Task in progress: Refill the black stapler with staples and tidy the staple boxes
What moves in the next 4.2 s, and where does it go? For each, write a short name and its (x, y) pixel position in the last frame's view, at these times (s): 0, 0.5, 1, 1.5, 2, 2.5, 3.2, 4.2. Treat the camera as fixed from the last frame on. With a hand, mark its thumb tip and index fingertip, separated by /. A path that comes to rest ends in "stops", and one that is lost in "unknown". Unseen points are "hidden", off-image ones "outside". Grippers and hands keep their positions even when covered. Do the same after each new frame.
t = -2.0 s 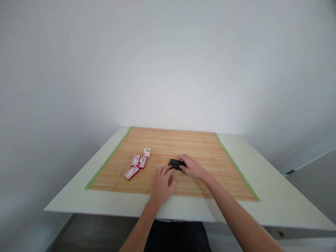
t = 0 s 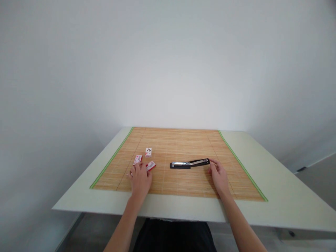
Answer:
red and white staple box: (150, 166) (180, 178) (189, 179) (189, 179) (190, 180) (180, 180) (190, 181) (185, 181)
left hand: (148, 172)/(148, 166) (175, 183)/(181, 175) (181, 187)/(183, 172) (182, 185)/(180, 177) (178, 184)/(177, 177) stops
right hand: (213, 163)/(211, 160) (202, 173)/(199, 177) (196, 173)/(195, 180) (197, 174)/(198, 178) (194, 185)/(192, 178) (185, 181)/(182, 181) (193, 178)/(188, 178) (190, 187)/(188, 180)

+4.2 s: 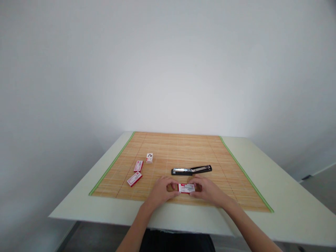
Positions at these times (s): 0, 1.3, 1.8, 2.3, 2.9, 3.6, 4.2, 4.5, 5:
black stapler: (191, 170) (194, 178) (193, 178) (194, 179) (181, 177) (195, 178) (194, 179) (191, 180) (188, 181)
red and white staple box: (186, 188) (186, 190) (186, 190) (186, 190) (186, 190) (186, 190) (176, 184) (180, 187) (182, 187)
left hand: (179, 193)/(179, 186) (179, 184)/(178, 177) (179, 184)/(178, 177) (179, 184)/(178, 177) (179, 184)/(179, 177) (186, 195)/(185, 179) (184, 197)/(179, 176) (186, 200)/(181, 181) (189, 199)/(183, 183)
right hand: (192, 195)/(190, 188) (183, 177)/(183, 178) (187, 184)/(184, 181) (216, 178)/(216, 168) (183, 181)/(182, 177) (195, 176)/(196, 170) (196, 178)/(194, 176) (192, 182)/(191, 177) (191, 185)/(188, 181)

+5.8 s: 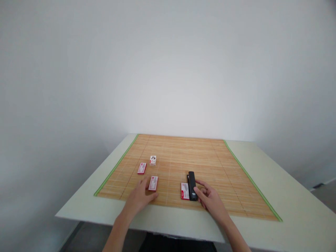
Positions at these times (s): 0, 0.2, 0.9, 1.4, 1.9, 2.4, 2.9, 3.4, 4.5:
red and white staple box: (153, 183) (162, 181) (173, 188) (187, 190) (187, 191) (189, 195) stops
red and white staple box: (142, 168) (142, 168) (142, 168) (142, 168) (142, 168) (143, 168) (183, 187) (186, 190) (186, 191)
small white staple box: (153, 160) (153, 160) (153, 160) (153, 160) (153, 160) (153, 160) (153, 160) (153, 160) (175, 169)
left hand: (154, 191)/(150, 176) (162, 190)/(160, 176) (175, 200)/(174, 184) (188, 202)/(189, 187) (192, 211)/(191, 184) (143, 174)/(146, 162) (186, 199)/(188, 181) (190, 203)/(191, 185) (175, 169)/(175, 165)
right hand: (197, 188)/(195, 182) (195, 189)/(194, 182) (194, 191)/(194, 182) (193, 191)/(192, 188) (194, 191)/(195, 188) (198, 185)/(197, 185) (195, 189)/(193, 183) stops

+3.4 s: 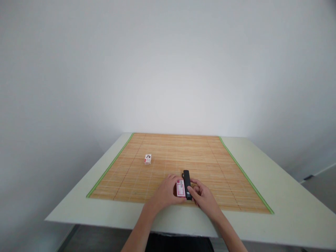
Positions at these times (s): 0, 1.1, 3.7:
black stapler: (187, 185) (187, 185) (227, 178)
red and white staple box: (178, 196) (178, 196) (225, 193)
red and white staple box: (181, 197) (181, 197) (224, 190)
red and white staple box: (181, 188) (181, 189) (222, 183)
small white staple box: (148, 159) (170, 168) (215, 171)
left hand: (185, 201)/(186, 182) (170, 167)/(170, 163) (216, 184)/(215, 172)
right hand: (189, 187)/(188, 182) (193, 183)/(189, 182) (228, 194)/(226, 178)

